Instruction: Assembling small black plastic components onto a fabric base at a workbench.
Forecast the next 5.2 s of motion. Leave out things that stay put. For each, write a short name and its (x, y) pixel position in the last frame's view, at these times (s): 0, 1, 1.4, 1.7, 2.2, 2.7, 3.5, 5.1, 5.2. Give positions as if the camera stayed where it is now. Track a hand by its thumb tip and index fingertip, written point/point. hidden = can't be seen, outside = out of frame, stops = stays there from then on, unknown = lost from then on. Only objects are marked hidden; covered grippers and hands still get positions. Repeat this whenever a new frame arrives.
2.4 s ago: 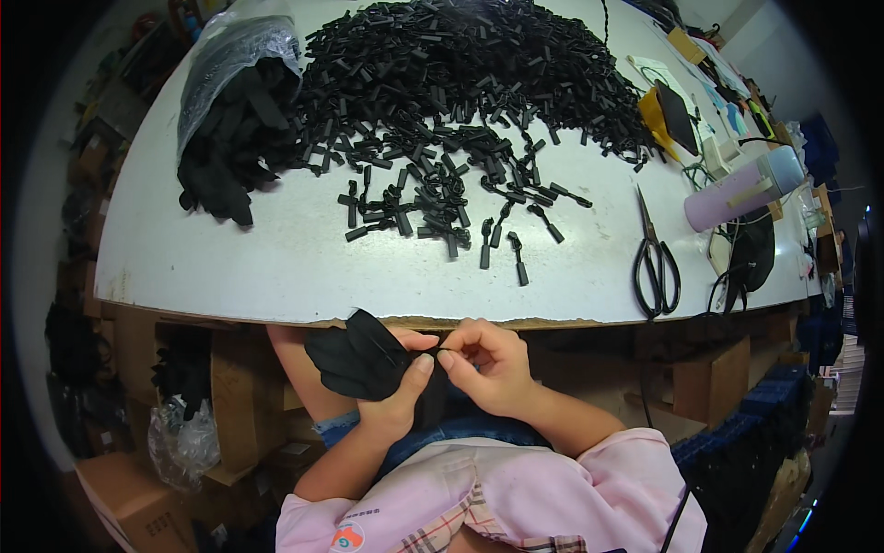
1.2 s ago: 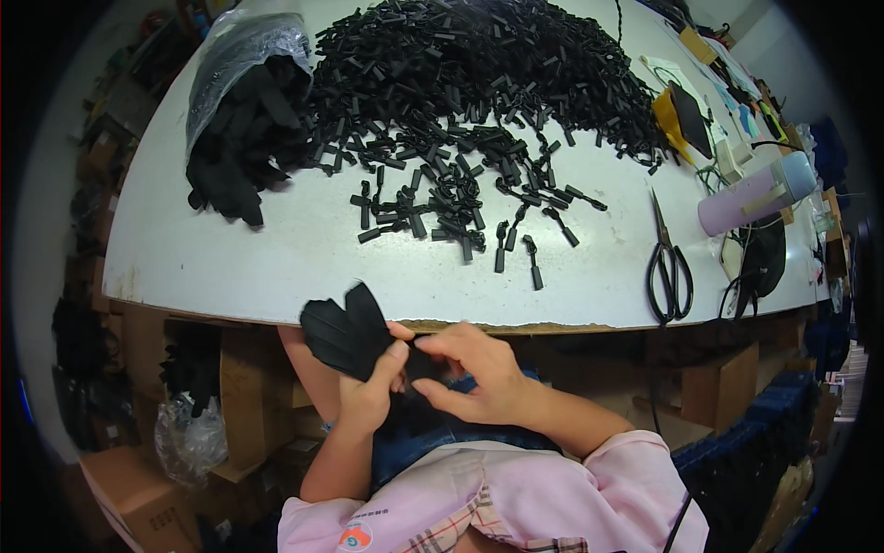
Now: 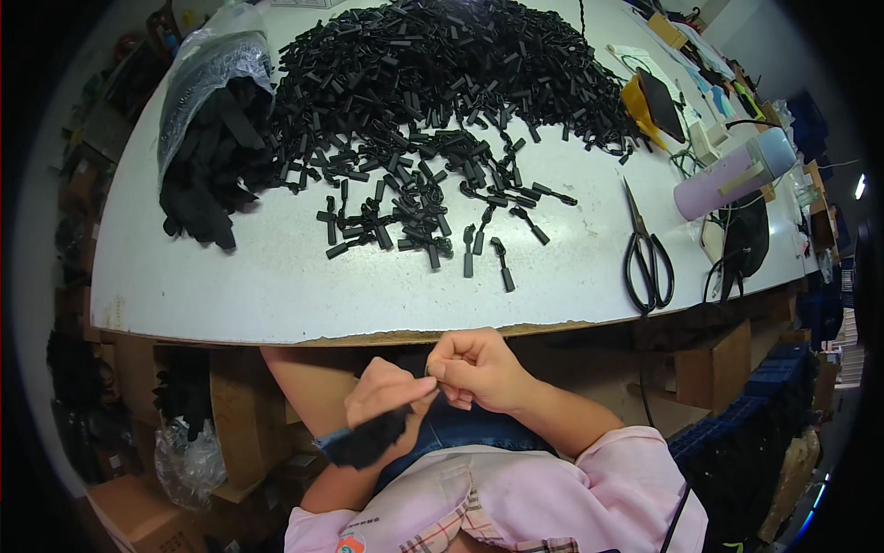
bundle of black fabric strips: (370, 438) (361, 375) (345, 377) (347, 372) (349, 379) (348, 378) (343, 387) (341, 367) (348, 387)
left hand: (430, 387)/(427, 379) (423, 369)/(410, 354) (408, 365)/(395, 345) (410, 374)/(408, 355) (412, 366)/(411, 348) (409, 366)/(408, 347) (408, 372)/(402, 363) (404, 372)/(394, 356) (415, 369)/(409, 359)
right hand: (435, 375)/(432, 376) (437, 360)/(425, 350) (423, 365)/(422, 355) (429, 367)/(431, 367) (425, 366)/(430, 362) (422, 366)/(428, 363) (422, 370)/(419, 358) (419, 371)/(412, 365) (427, 370)/(420, 362)

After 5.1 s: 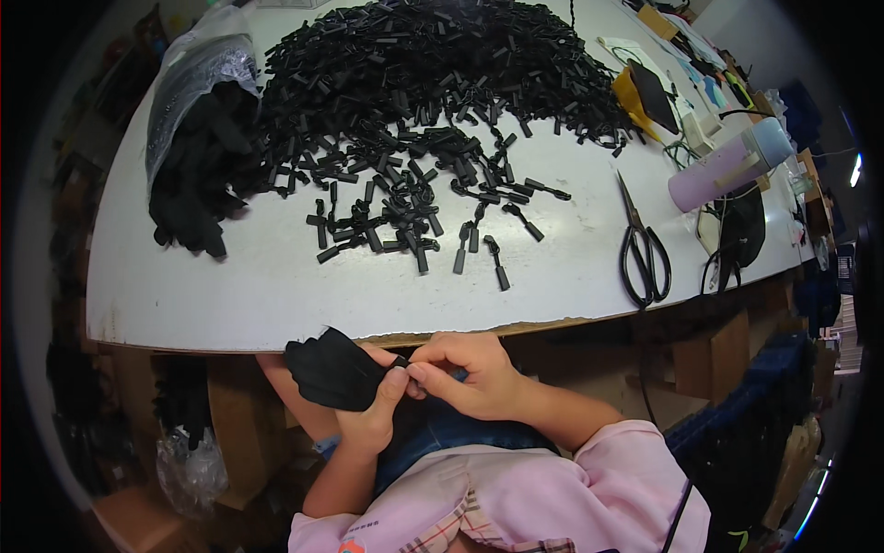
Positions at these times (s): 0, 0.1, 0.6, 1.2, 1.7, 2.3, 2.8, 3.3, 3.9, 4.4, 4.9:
bundle of black fabric strips: (338, 371) (346, 391) (361, 352) (351, 374) (336, 371) (339, 378) (331, 376) (318, 367) (331, 367) (357, 384) (376, 431)
black zipper slider: (497, 263) (497, 263) (499, 268) (408, 327) (415, 349) (413, 347) (404, 358) hidden hidden hidden hidden
black zipper slider: (547, 189) (547, 189) (547, 189) (547, 189) (547, 189) (547, 189) (547, 189) (547, 189) (559, 191) (527, 213) (527, 213)
left hand: (403, 374)/(392, 359) (413, 371)/(407, 361) (413, 360)/(412, 352) (418, 366)/(409, 354) (406, 367)/(396, 347) (408, 367)/(403, 350) (400, 372)/(396, 356) (379, 364)/(378, 360) (392, 370)/(378, 335) (440, 379)/(416, 350) (439, 383)/(436, 370)
right hand: (417, 373)/(410, 367) (426, 372)/(418, 364) (502, 237)/(509, 234) (428, 361)/(435, 350) (424, 362)/(425, 355) (421, 368)/(421, 365) (419, 373)/(421, 364) (413, 409)/(411, 392) (471, 251)/(492, 182) (446, 377)/(451, 356) (448, 375)/(446, 370)

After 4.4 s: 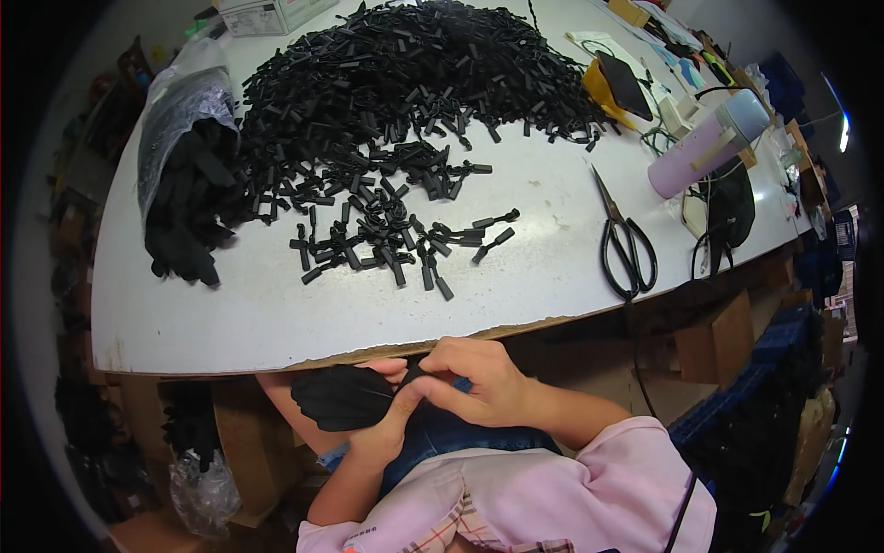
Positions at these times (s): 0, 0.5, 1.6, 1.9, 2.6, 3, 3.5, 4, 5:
bundle of black fabric strips: (343, 397) (363, 440) (343, 387) (335, 391) (340, 382) (339, 392) (324, 380) (339, 375) (360, 391)
black zipper slider: (492, 245) (492, 245) (408, 335) (397, 344) (405, 358) (405, 356) (399, 356) hidden hidden
left hand: (420, 387)/(396, 361) (420, 391)/(415, 379) (410, 379)/(397, 365) (399, 378)/(385, 359) (399, 381)/(399, 364) (401, 378)/(395, 361) (388, 383)/(384, 370) (384, 385)/(384, 380) (420, 386)/(407, 379)
right hand: (425, 385)/(428, 364) (428, 383)/(426, 379) (420, 368)/(408, 361) (413, 373)/(411, 364) (416, 380)/(419, 379) (413, 373)/(416, 367) (405, 387)/(403, 374) (380, 390)/(369, 338) (434, 378)/(428, 370)

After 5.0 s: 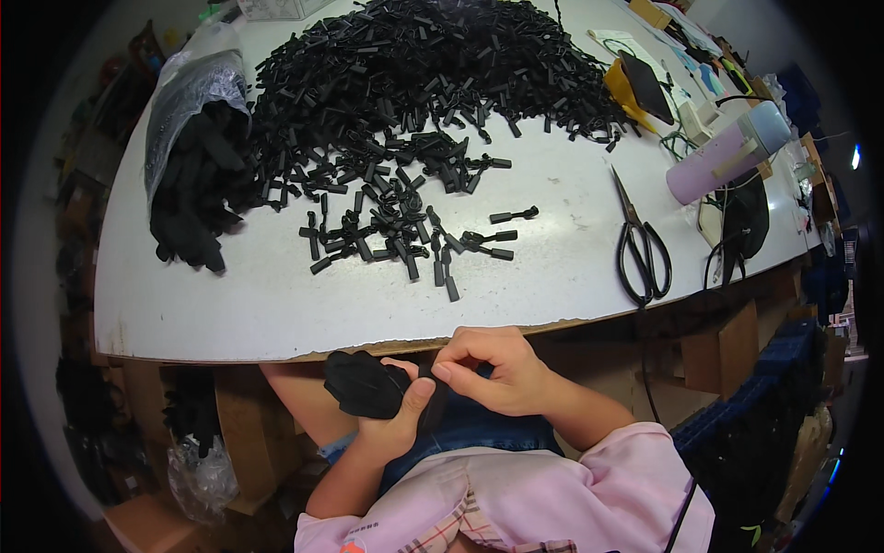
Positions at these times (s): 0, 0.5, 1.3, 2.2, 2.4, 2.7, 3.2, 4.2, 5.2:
bundle of black fabric strips: (367, 386) (371, 435) (360, 376) (335, 383) (339, 379) (340, 375) (342, 366) (330, 382) (335, 356)
black zipper slider: (450, 281) (450, 281) (433, 304) (408, 352) (408, 352) (408, 348) (409, 346) (404, 367) hidden
left hand: (430, 383)/(417, 375) (429, 381)/(425, 372) (423, 366)/(417, 355) (401, 374)/(390, 355) (401, 379)/(402, 361) (406, 370)/(407, 351) (403, 365)/(405, 347) (396, 381)/(397, 359) (374, 367)/(379, 364)
right hand: (445, 376)/(439, 368) (436, 371)/(434, 368) (461, 312)/(461, 299) (421, 369)/(421, 363) (422, 374)/(425, 371) (419, 368)/(421, 361) (420, 368)/(422, 359) (414, 379)/(415, 369) (400, 396)/(383, 365)

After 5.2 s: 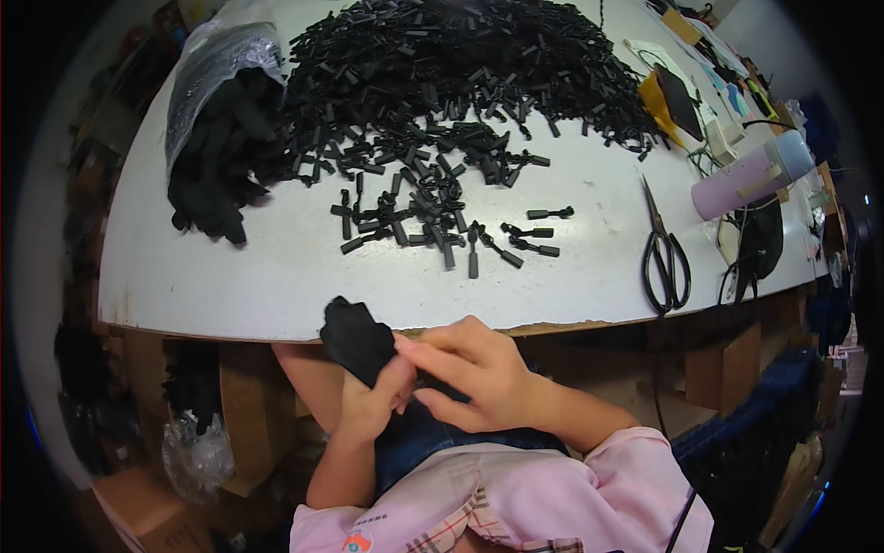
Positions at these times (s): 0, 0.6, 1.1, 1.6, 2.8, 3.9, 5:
bundle of black fabric strips: (359, 341) (367, 361) (378, 350) (374, 347) (394, 339) (365, 360) (360, 360)
black zipper slider: (537, 247) (537, 247) (521, 242) (528, 250) (450, 352) (434, 353) (431, 356)
left hand: (400, 355)/(404, 353) (430, 372)/(424, 358) (425, 358)/(421, 347) (431, 354)/(420, 341) (447, 353)/(441, 343) (431, 362)/(426, 344) (428, 362)/(425, 343)
right hand: (426, 387)/(413, 354) (445, 369)/(441, 369) (513, 241)/(524, 238) (530, 270)/(534, 263) (463, 358)/(459, 351) (448, 352)/(447, 349) (444, 360)/(442, 358)

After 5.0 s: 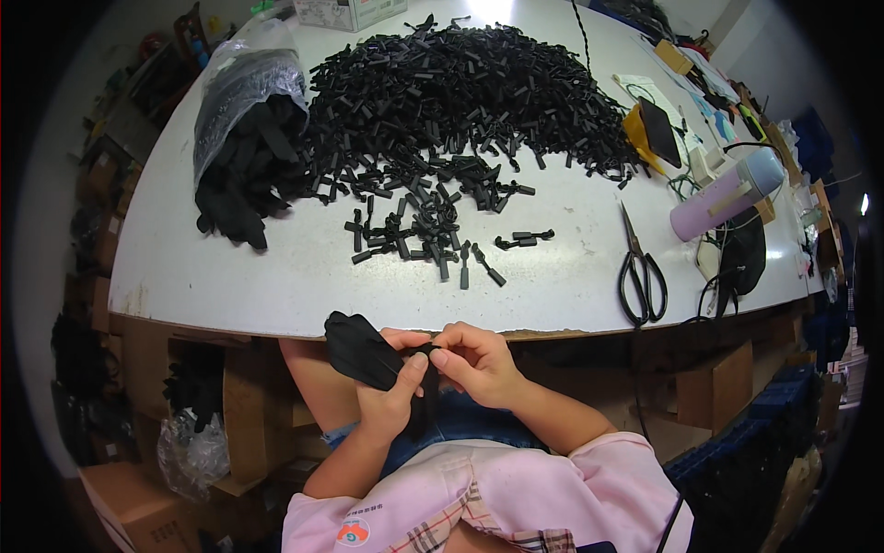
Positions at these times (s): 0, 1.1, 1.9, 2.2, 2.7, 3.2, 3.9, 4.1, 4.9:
bundle of black fabric strips: (365, 351) (352, 349) (370, 348) (376, 364) (381, 338) (384, 339) (368, 342) stops
black zipper slider: (517, 243) (517, 243) (517, 243) (517, 243) (450, 296) (433, 324) (436, 337) (438, 346) (435, 344)
left hand: (423, 356)/(421, 340) (406, 361)/(405, 354) (426, 364)/(418, 349) (433, 363)/(430, 355) (433, 345)/(426, 337) (438, 353)/(433, 340) (426, 357)/(423, 341) (431, 357)/(433, 343) (429, 351)/(429, 336)
right hand: (437, 356)/(435, 355) (427, 391)/(432, 380) (443, 360)/(438, 363) (454, 328)/(451, 326) (469, 310)/(469, 302) (451, 346)/(452, 334) (443, 353)/(445, 354) (446, 354)/(450, 356) (445, 346)/(446, 345)

